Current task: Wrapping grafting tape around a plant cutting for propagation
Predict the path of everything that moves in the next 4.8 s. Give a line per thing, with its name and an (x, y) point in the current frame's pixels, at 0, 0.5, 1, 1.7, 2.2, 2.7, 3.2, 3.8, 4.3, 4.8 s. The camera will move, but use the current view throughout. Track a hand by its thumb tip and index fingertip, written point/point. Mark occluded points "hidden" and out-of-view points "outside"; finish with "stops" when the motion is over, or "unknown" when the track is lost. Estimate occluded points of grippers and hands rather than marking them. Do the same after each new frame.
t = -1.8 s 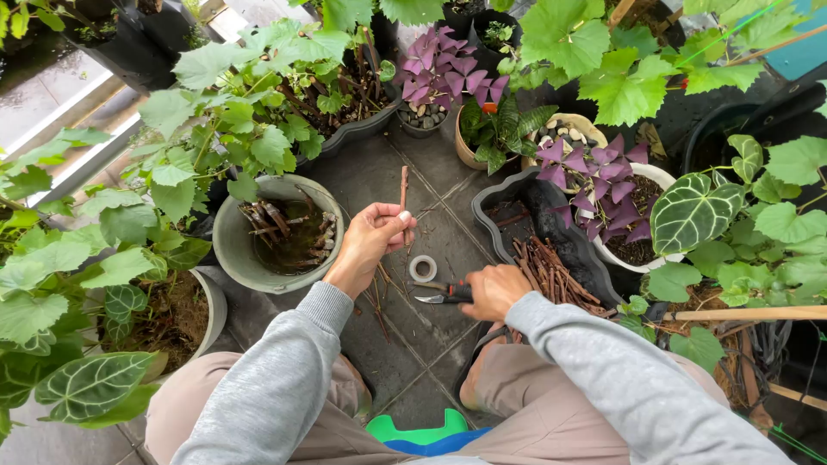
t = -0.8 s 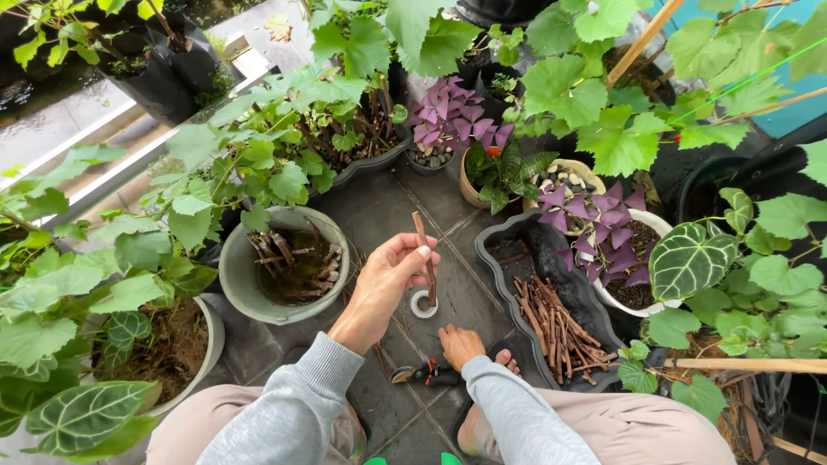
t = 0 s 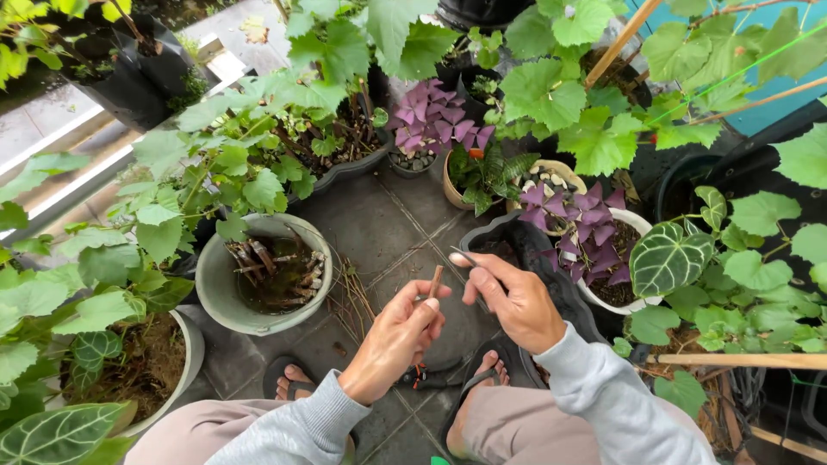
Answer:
small metal blade: (463, 254) (446, 287) (445, 286) (456, 260) (448, 276) (446, 279) (445, 284) (445, 285) (451, 271) (444, 282)
right hand: (476, 272)/(454, 258) (457, 296)/(443, 255) (453, 296)/(443, 257) (464, 270)/(448, 248) (460, 287)/(441, 263) (458, 288)/(441, 260) (454, 292)/(440, 254) (451, 293)/(438, 254) (462, 280)/(443, 258) (456, 291)/(440, 262)

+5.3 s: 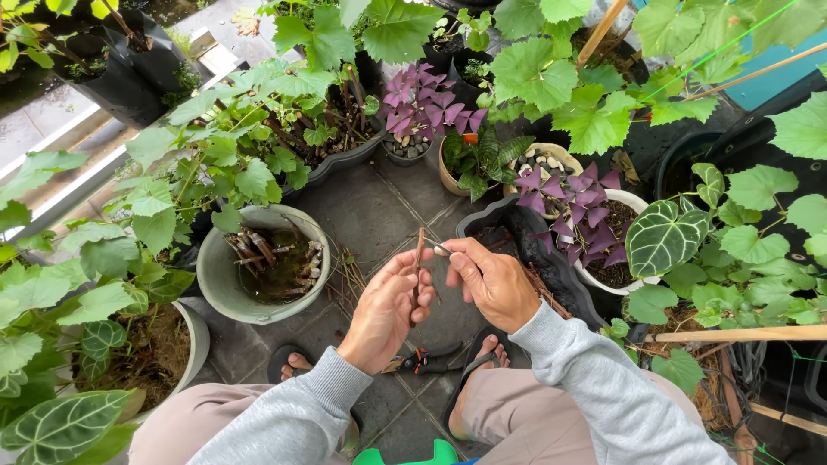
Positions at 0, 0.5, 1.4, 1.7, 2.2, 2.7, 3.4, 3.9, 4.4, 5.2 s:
left hand: (417, 280)/(430, 251) (425, 278)/(437, 255) (428, 277)/(431, 272) (429, 278)/(430, 272) (429, 277)/(429, 270) (425, 276)/(425, 267) (429, 277)/(426, 268) stops

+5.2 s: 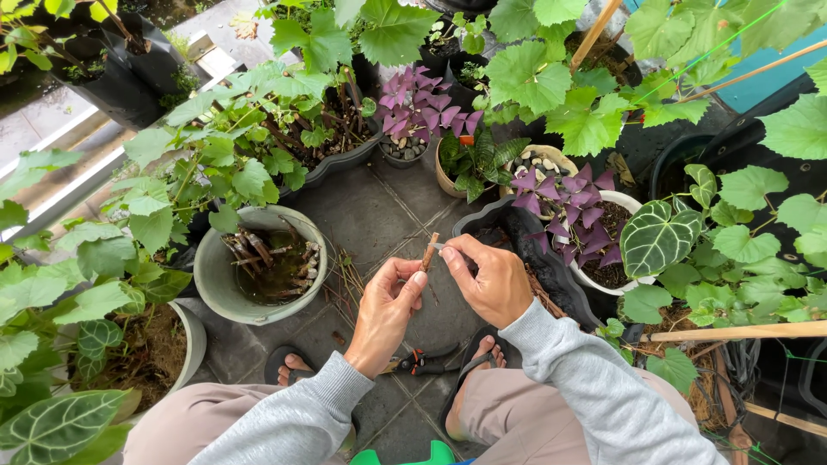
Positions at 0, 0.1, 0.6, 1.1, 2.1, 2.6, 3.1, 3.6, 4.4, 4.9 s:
small metal blade: (438, 245) (435, 252) (432, 253) (427, 260) (429, 255) (422, 270) (433, 253) (445, 236) (441, 243) (428, 257)
right hand: (449, 249)/(444, 256) (442, 255)/(439, 260) (441, 255)/(438, 262) (436, 262)/(434, 272) (438, 259)/(437, 269) (428, 272)/(437, 283) (433, 266)/(434, 278) (453, 240)/(440, 229) (451, 253)/(439, 243) (435, 257)/(435, 267)

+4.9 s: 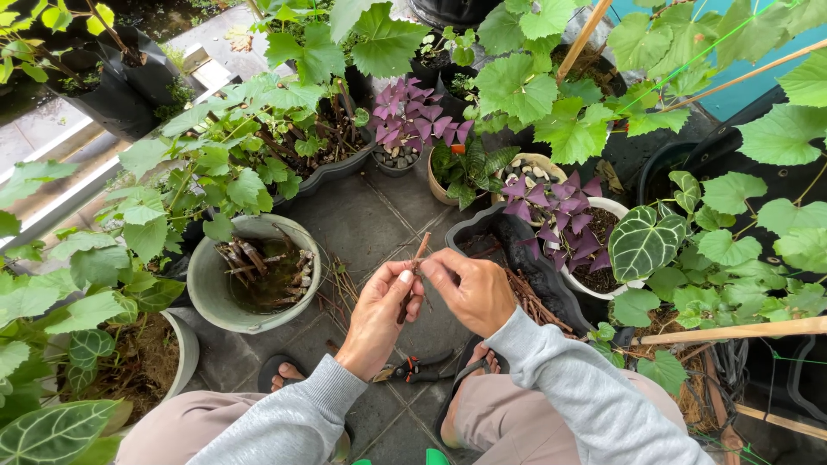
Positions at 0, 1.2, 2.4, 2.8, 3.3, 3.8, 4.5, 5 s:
brown plant cutting: (413, 271) (372, 253) (405, 264) (412, 263) (421, 252) stops
left hand: (408, 273)/(421, 267) (373, 259)/(377, 246) (401, 276)/(411, 256) (409, 275)/(418, 251) (415, 280)/(424, 250) (417, 280)/(417, 251) stops
right hand: (426, 261)/(427, 271) (412, 302)/(428, 315) (432, 260)/(433, 269) (429, 264)/(430, 272) (433, 265)/(433, 272) (426, 270)/(426, 281) stops

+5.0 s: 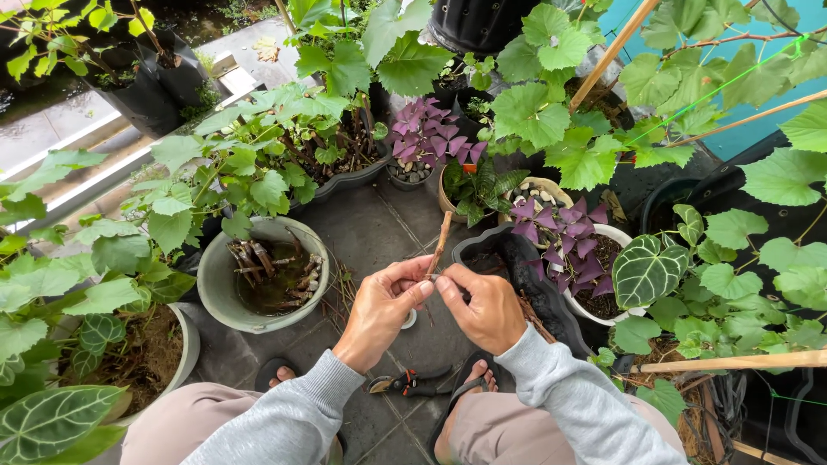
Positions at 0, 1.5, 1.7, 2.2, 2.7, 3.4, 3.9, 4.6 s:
small metal blade: (433, 276) (434, 276) (442, 264) (446, 258) (436, 275) (445, 260) (437, 270) (445, 255)
right hand: (442, 278)/(442, 291) (443, 278)/(440, 292) (451, 268)/(444, 279) (457, 261)/(452, 272) (445, 276)/(442, 290) (455, 265)/(450, 274) (447, 272)/(443, 283) (457, 262)/(450, 269)

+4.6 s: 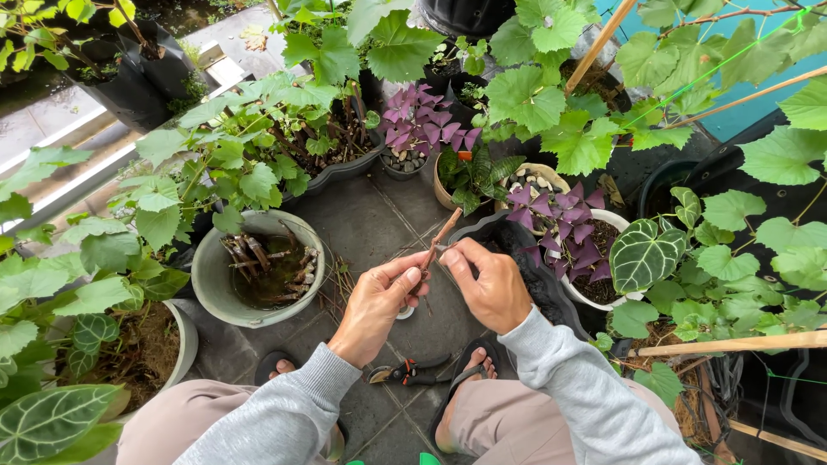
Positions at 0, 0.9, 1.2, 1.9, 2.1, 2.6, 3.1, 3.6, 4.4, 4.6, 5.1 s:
small metal blade: (439, 247) (437, 260) (444, 247) (428, 266) (427, 270) (434, 259) (438, 253) (443, 245) (442, 246) (436, 255) (428, 268)
right hand: (451, 253)/(445, 261) (447, 264)/(444, 276) (452, 250)/(447, 254) (440, 269)/(442, 283) (439, 270)/(441, 286) (445, 263)/(443, 274) (448, 256)/(444, 266) (451, 251)/(446, 256) (451, 251)/(444, 257) (446, 259)/(443, 268) (438, 271)/(438, 280)

